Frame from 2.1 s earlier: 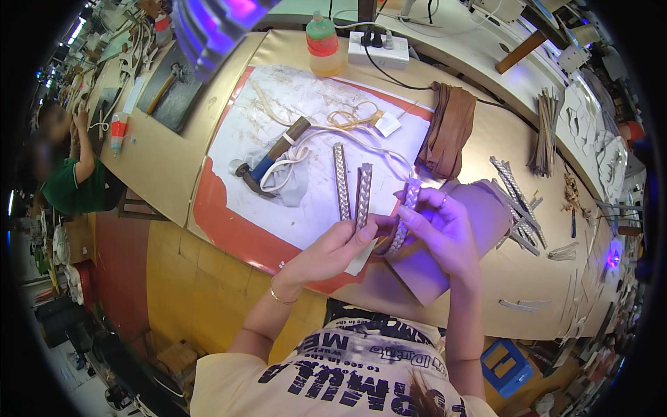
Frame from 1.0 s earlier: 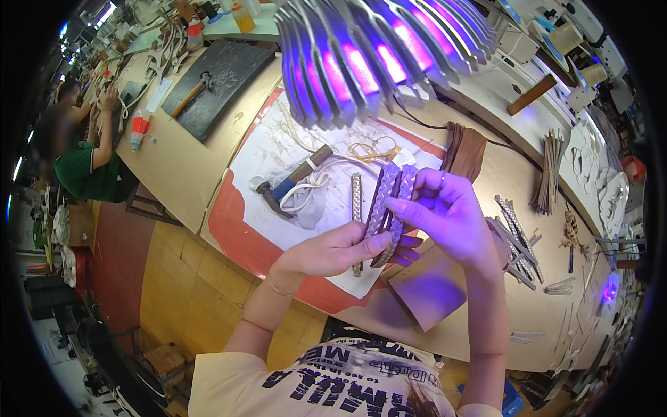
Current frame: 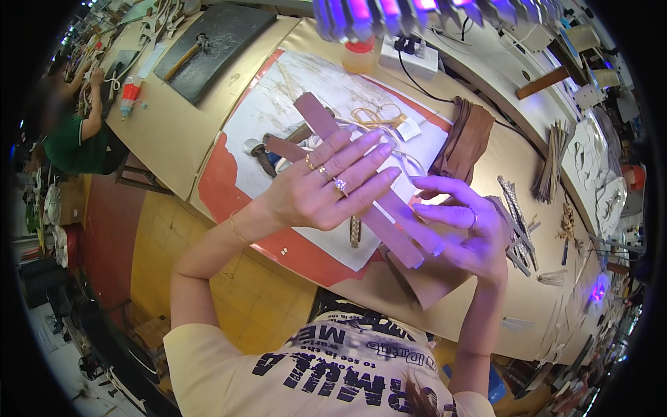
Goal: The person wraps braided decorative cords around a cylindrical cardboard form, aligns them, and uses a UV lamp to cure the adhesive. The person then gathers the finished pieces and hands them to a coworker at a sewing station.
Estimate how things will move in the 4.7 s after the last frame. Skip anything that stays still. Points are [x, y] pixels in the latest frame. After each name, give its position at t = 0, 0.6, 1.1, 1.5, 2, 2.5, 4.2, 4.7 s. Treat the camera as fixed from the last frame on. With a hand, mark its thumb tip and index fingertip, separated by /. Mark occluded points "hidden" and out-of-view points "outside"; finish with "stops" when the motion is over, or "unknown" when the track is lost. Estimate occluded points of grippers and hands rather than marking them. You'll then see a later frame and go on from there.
braided strap with brown leather backing: [360, 182] [370, 187] [389, 186] [393, 187] [386, 192] [320, 153] [426, 165] [466, 136]
braided strap with brown leather backing: [401, 214] [404, 217] [384, 198] [389, 197] [400, 207] [558, 295] [459, 320] [459, 320]
braided strap with brown leather backing: [355, 227] [355, 227] [355, 227] [355, 227] [355, 227] [355, 227] [307, 144] [322, 128]
left hand: [365, 183]/[387, 167] [376, 191]/[399, 174] [389, 195]/[411, 181] [393, 198]/[415, 184] [383, 195]/[410, 180] [312, 120]/[340, 96] [310, 155]/[318, 138] [355, 155]/[383, 146]
right hand: [430, 240]/[414, 209] [425, 242]/[414, 212] [432, 250]/[420, 218] [436, 250]/[427, 228] [431, 252]/[421, 227] [583, 274]/[576, 250] [407, 193]/[398, 188] [441, 179]/[431, 171]

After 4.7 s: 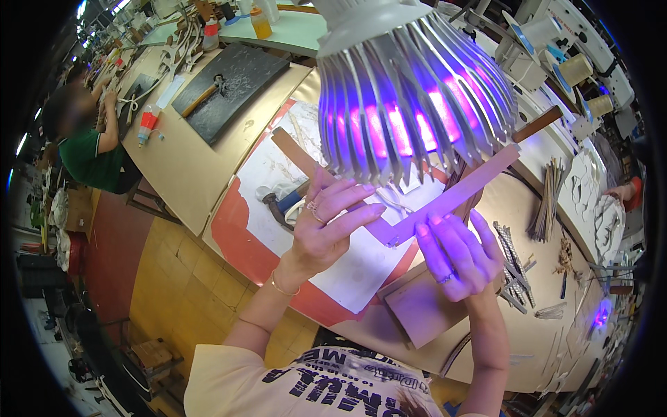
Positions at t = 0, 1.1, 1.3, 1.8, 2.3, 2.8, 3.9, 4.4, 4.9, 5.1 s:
braided strap with brown leather backing: [454, 195] [451, 190] [449, 191] [451, 190] [455, 182] [468, 171] [382, 229] [381, 275] [391, 243] [401, 254]
braided strap with brown leather backing: [328, 186] [363, 195] [374, 202] [377, 204] [369, 208] [331, 206] [366, 210] [378, 228] [368, 227] [395, 216]
left hand: [356, 212]/[380, 207] [389, 248]/[412, 240] [397, 254]/[417, 252] [396, 255]/[420, 256] [397, 261]/[414, 254] [367, 238]/[383, 243] [386, 150]/[405, 152] [393, 186]/[409, 197] [358, 150]/[381, 157] [356, 157]/[375, 162]
right hand: [432, 234]/[422, 228] [427, 238]/[422, 238] [430, 235]/[428, 238] [431, 230]/[429, 226] [429, 232]/[425, 227] [439, 227]/[438, 213] [397, 269]/[392, 267] [419, 195]/[420, 164] [433, 157]/[426, 134] [427, 152]/[424, 120]

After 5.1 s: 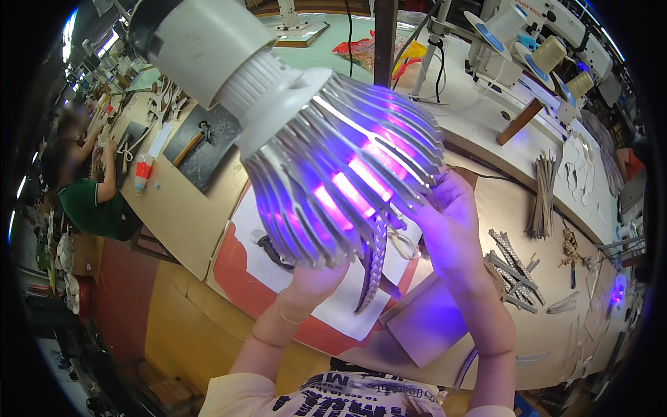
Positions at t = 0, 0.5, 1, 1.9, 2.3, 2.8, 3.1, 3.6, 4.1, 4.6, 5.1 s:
braided strap with brown leather backing: [388, 285] [384, 285] [382, 257] [377, 216] [379, 221] [370, 212] [328, 221] [331, 233] [320, 237] [321, 244] [362, 268]
braided strap with brown leather backing: [377, 250] [379, 249] [386, 240] [426, 254] [420, 244] [421, 255] [420, 284] [420, 261] [419, 265] [421, 263] [439, 274]
left hand: [332, 198]/[353, 199] [297, 179]/[346, 170] [306, 172]/[323, 152] [295, 166]/[302, 146] [281, 167]/[287, 149] [310, 203]/[317, 183] [348, 229]/[327, 190] [359, 252]/[340, 201] [358, 248]/[343, 206] [363, 266]/[341, 204] [344, 290]/[346, 273]
right hand: [394, 188]/[390, 154] [402, 184]/[408, 144] [410, 176]/[420, 142] [414, 184]/[413, 158] [401, 208]/[390, 176] [398, 213]/[398, 176] [393, 233]/[388, 212] [393, 259]/[390, 250] [393, 260]/[389, 248] [390, 273]/[386, 252] [402, 272]/[398, 264]

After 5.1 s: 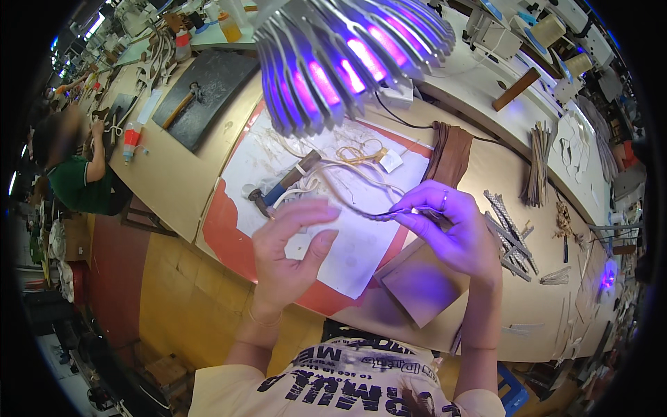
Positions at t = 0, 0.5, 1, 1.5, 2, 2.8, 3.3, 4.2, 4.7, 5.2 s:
braided strap with brown leather backing: [360, 212] [388, 229] [397, 224] [396, 218] [446, 240] [439, 283] [426, 278] [444, 288] [439, 267] [438, 271]
braided strap with brown leather backing: [440, 219] [440, 238] [477, 219] [475, 228] [507, 254] [481, 315] [469, 311] [497, 310] [473, 298] [477, 290]
left hand: [341, 234]/[343, 215] [379, 226]/[389, 217] [390, 219]/[396, 214] [391, 197]/[393, 201] [422, 247]/[433, 202] [445, 286]/[453, 281] [431, 282]/[441, 280] [432, 273]/[456, 274] [432, 305]/[442, 299] [431, 314]/[439, 304]
right hand: [401, 216]/[397, 207] [402, 234]/[404, 220] [419, 245]/[412, 231] [411, 256]/[404, 247] [481, 232]/[493, 226] [461, 306]/[462, 303] [451, 306]/[451, 303] [456, 307]/[464, 291] [457, 293]/[458, 285] [457, 288]/[458, 279]

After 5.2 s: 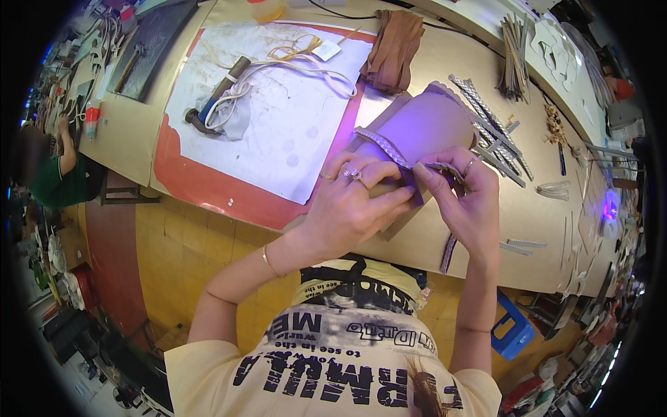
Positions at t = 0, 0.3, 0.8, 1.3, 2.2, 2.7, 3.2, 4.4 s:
braided strap with brown leather backing: [392, 152] [396, 162] [399, 161] [399, 163] [396, 162] [394, 162] [390, 165] [386, 167]
braided strap with brown leather backing: [450, 175] [449, 197] [468, 196] [476, 197] [473, 205] [476, 200] [455, 229] [421, 229]
left hand: [394, 212]/[400, 195] [379, 192]/[394, 161] [379, 190]/[400, 165] [380, 192]/[397, 168] [378, 197]/[402, 165] [381, 197]/[399, 165] [381, 201]/[390, 170] [383, 199]/[389, 169]
right hand: [421, 172]/[422, 162] [420, 190]/[421, 175] [423, 202]/[416, 187] [419, 211]/[408, 193] [410, 214]/[404, 194] [411, 210]/[403, 192] [392, 229]/[407, 215] [398, 215]/[393, 216]

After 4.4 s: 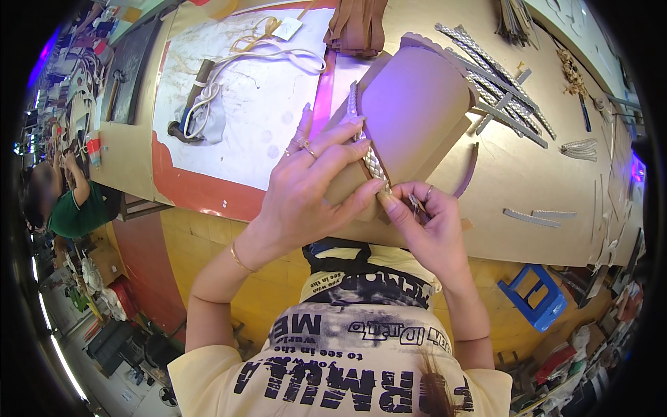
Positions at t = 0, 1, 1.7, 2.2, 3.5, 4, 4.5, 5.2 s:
braided strap with brown leather backing: [366, 146] [341, 157] [188, 108] [177, 91] hidden hidden [272, 65] [217, 121]
braided strap with brown leather backing: [468, 172] [468, 172] [482, 190] [312, 74] hidden hidden hidden [289, 93]
braided strap with brown leather backing: [421, 211] [528, 276] [574, 122] [274, 135] stops
left hand: [366, 183]/[364, 150] [346, 114]/[333, 97] [198, 112]/[148, 81] [177, 91]/[168, 61] [240, 81]/[252, 60] [244, 90]/[261, 61] [265, 106]/[285, 83] [226, 150]/[228, 139]
right hand: [388, 199]/[384, 200] [535, 252]/[543, 244] [536, 93]/[538, 71] [234, 67]/[248, 40] [224, 13]/[218, 17] outside outside [296, 94]/[304, 77]

